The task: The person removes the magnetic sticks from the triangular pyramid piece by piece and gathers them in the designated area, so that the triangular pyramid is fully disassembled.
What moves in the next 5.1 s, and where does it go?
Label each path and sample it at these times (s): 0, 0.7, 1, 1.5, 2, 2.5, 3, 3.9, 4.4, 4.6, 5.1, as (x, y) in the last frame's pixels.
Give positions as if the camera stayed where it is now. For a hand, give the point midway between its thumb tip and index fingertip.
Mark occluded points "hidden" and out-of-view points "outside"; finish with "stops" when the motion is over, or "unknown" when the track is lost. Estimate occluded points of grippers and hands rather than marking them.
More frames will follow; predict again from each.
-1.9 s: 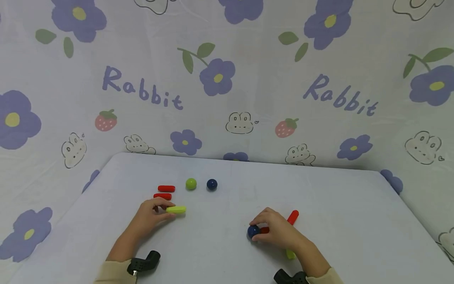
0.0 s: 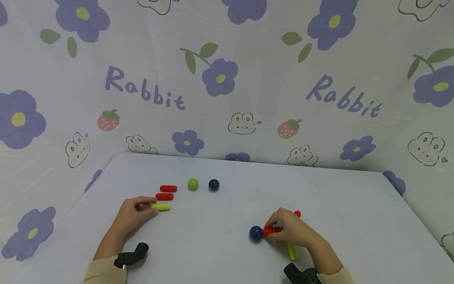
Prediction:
dark blue magnetic ball: (256, 234) (248, 233) (241, 235) (233, 239) (231, 239) (231, 237) (223, 228) (237, 193) (238, 187) stops
yellow-green magnetic stick: (292, 251) (284, 251) (277, 254) (269, 260) (267, 259) (264, 259) (266, 258) (272, 262) stops
red magnetic stick: (272, 231) (264, 231) (257, 234) (250, 238) (248, 239) (247, 238) (248, 238) (255, 244) stops
red magnetic stick: (297, 215) (290, 215) (283, 218) (277, 222) (277, 221) (281, 223) (282, 223) (289, 225) stops
dark blue magnetic ball: hidden hidden hidden hidden (262, 235) (262, 235) (263, 234) (269, 237) stops
left hand: (168, 198) (205, 200) (223, 211) (236, 230) (238, 231) (237, 229) (230, 220) (243, 188) (243, 181) stops
right hand: (266, 224) (259, 224) (252, 228) (246, 232) (248, 231) (250, 232) (252, 232) (258, 235) stops

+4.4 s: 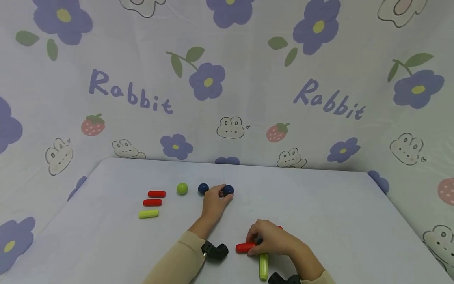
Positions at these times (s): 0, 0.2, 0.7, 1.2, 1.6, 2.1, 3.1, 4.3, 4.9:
yellow-green magnetic stick: (263, 267) (263, 267) (265, 266) (265, 266) (263, 266) (242, 261) (224, 249) (222, 246) (191, 233)
red magnetic stick: (245, 248) (246, 248) (247, 248) (247, 248) (246, 247) (236, 239) (228, 231) (226, 234) (231, 233)
red magnetic stick: (280, 228) (280, 228) (281, 228) (272, 236) (273, 235) (263, 240) (257, 253) (257, 253) hidden
dark blue magnetic ball: (260, 241) (260, 241) (260, 241) (263, 244) (263, 244) (251, 243) (239, 241) (239, 243) (244, 242)
left hand: (233, 185) (233, 185) (232, 185) (223, 204) (226, 222) (230, 240) (230, 239) (227, 237) (199, 225)
right hand: (250, 239) (250, 239) (250, 239) (257, 234) (261, 235) (251, 234) (239, 233) (238, 234) (244, 232)

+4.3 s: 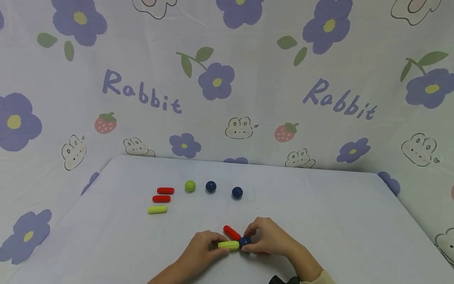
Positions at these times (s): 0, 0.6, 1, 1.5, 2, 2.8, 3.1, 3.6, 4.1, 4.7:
yellow-green magnetic stick: (228, 245) (197, 231) (170, 226) (154, 222) stops
red magnetic stick: (232, 234) (237, 233) (237, 234) (236, 234) (236, 233) (237, 234) (236, 235) (226, 244) (219, 251) (218, 251)
red magnetic stick: (262, 253) hidden hidden hidden hidden hidden hidden (253, 245) (249, 247) (248, 248)
dark blue magnetic ball: (245, 243) (250, 242) (250, 243) (250, 243) (250, 242) (250, 242) (249, 242) (242, 248) (236, 252) (235, 252)
left hand: (234, 236) (206, 224) (181, 218) (166, 214) (166, 213) (173, 205) (192, 208) (216, 225) (225, 240) (224, 240)
right hand: (244, 234) (250, 232) (250, 232) (250, 232) (249, 232) (250, 232) (249, 232) (242, 237) (237, 242) (237, 242)

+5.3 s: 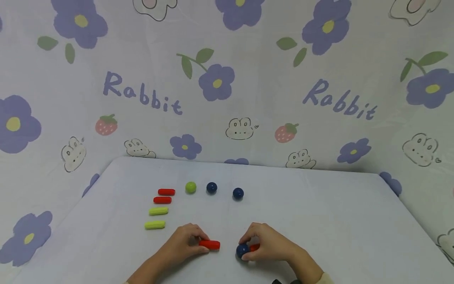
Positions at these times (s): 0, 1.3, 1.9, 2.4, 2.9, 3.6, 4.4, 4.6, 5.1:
red magnetic stick: (209, 245) (153, 238) stops
red magnetic stick: (255, 248) (254, 247) (254, 247) (259, 248) (256, 248) (251, 250) (252, 249) (254, 247) (261, 238)
dark blue magnetic ball: (243, 251) (242, 250) (242, 250) (242, 251) (239, 251) (235, 253) (228, 239) (231, 235) (253, 215)
left hand: (215, 235) (164, 229) (162, 228) (163, 227) (194, 232) (240, 242) (234, 229) (237, 226) (257, 207)
right hand: (243, 241) (243, 240) (243, 240) (256, 238) (255, 240) (252, 241) (254, 240) (254, 239) (261, 232)

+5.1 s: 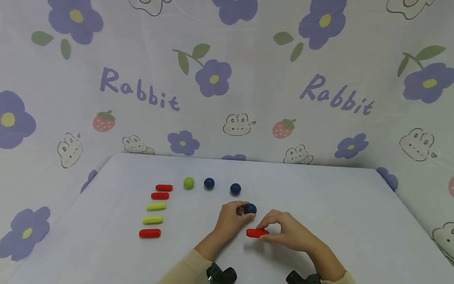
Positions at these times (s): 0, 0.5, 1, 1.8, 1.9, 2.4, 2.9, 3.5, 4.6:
red magnetic stick: (258, 233) (258, 234) (259, 235) (261, 235) (261, 236) (256, 238) (247, 247) (226, 248) (146, 248)
dark blue magnetic ball: (250, 210) (259, 196) stops
left hand: (254, 203) (262, 190) (263, 187) (262, 191) (260, 194) (246, 225) (248, 236) (230, 238) (157, 238)
right hand: (257, 227) (259, 227) (260, 227) (262, 227) (262, 228) (257, 231) (250, 238) (253, 236) (256, 232)

